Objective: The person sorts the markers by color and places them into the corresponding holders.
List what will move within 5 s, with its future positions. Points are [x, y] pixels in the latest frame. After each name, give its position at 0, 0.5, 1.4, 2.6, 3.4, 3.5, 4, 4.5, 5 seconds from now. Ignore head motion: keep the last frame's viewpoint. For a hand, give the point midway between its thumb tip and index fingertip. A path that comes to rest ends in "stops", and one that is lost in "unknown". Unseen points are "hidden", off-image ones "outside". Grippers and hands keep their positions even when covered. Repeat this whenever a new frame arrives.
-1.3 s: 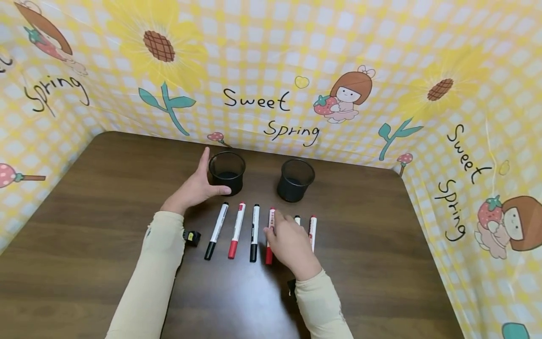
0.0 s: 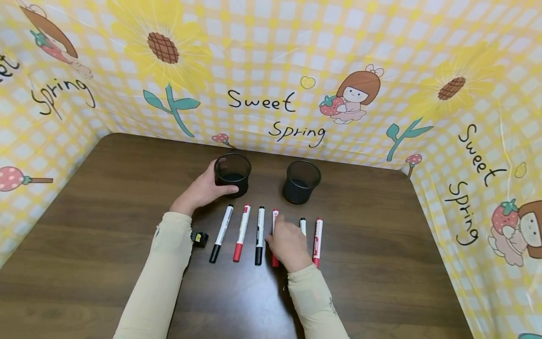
red-capped white marker: [275, 237] [278, 236] [279, 220] [272, 180] [257, 158] [254, 157] [236, 154] [231, 158] [227, 161]
right hand: [264, 228] [266, 225] [269, 209] [261, 177] [246, 151] [244, 150] [225, 146] [220, 150] [215, 158]

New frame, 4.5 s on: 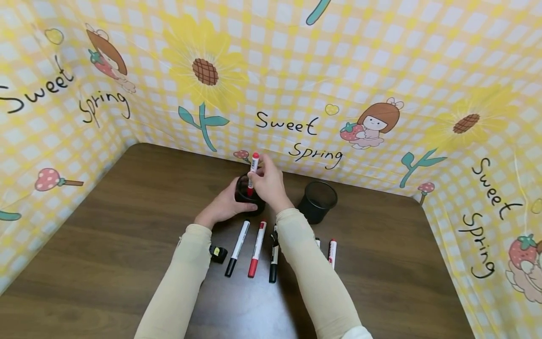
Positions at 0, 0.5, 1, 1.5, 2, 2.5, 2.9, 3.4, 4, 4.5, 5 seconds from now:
red-capped white marker: [253, 174] [249, 177] [249, 177] [250, 177] [244, 180] [252, 196] stops
red-capped white marker: [257, 249] [257, 249] [257, 249] [257, 249] [257, 249] [257, 249] [257, 249] [257, 249] [257, 249] [260, 248] [267, 228]
right hand: [243, 166] [237, 173] [239, 173] [242, 166] [239, 166] [250, 161] [274, 162] [271, 210] [247, 234] [250, 231] [259, 207]

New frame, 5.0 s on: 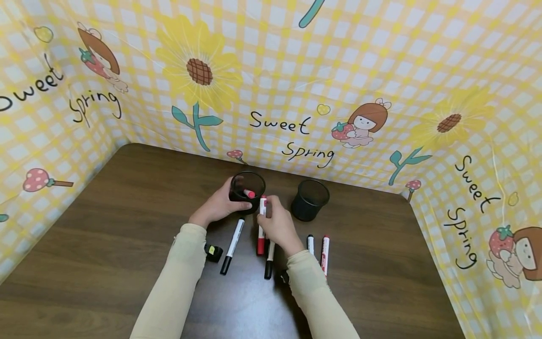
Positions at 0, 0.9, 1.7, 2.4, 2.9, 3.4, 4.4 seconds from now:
red-capped white marker: [262, 226] [277, 187] [272, 177] [260, 176] [255, 179] [253, 181] [254, 184]
right hand: [253, 206] [271, 174] [267, 169] [254, 168] [247, 172] [244, 178] [250, 178]

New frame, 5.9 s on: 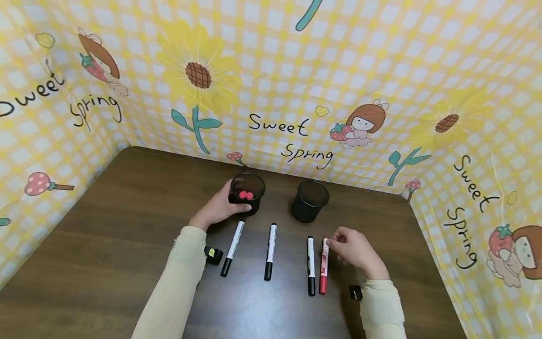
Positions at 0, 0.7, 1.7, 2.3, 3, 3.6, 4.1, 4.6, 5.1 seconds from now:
red-capped white marker: [324, 266] [333, 267] [324, 236] [312, 210] [292, 191] [277, 177] [270, 175] [263, 179] [256, 180]
right hand: [319, 242] [318, 259] [313, 221] [304, 202] [285, 183] [272, 170] [263, 170] [254, 175] [246, 175]

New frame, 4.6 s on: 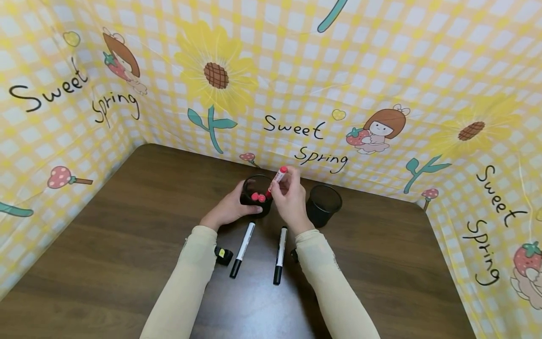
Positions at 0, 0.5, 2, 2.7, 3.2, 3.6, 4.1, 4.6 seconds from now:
red-capped white marker: [276, 182] [269, 183] [265, 195] stops
left hand: [249, 194] [249, 193] [250, 193] [250, 191] [244, 190] [230, 182] [231, 182] [243, 190]
right hand: [267, 177] [259, 177] [286, 214] [296, 238] [308, 236] [317, 239] [328, 219] [333, 200]

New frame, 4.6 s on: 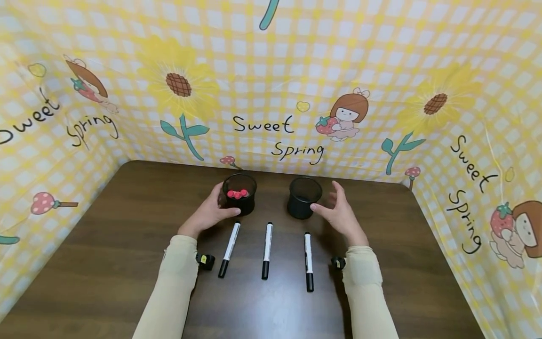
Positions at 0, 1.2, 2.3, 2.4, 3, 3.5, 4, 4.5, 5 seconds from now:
black-capped white marker: [229, 250] [229, 250] [229, 250] [229, 250] [231, 250] [236, 240] [247, 225] [254, 218] [270, 208]
left hand: [225, 193] [229, 192] [221, 229] [222, 238] [228, 237] [234, 234] [244, 220] [248, 213] [263, 203]
right hand: [313, 191] [297, 188] stops

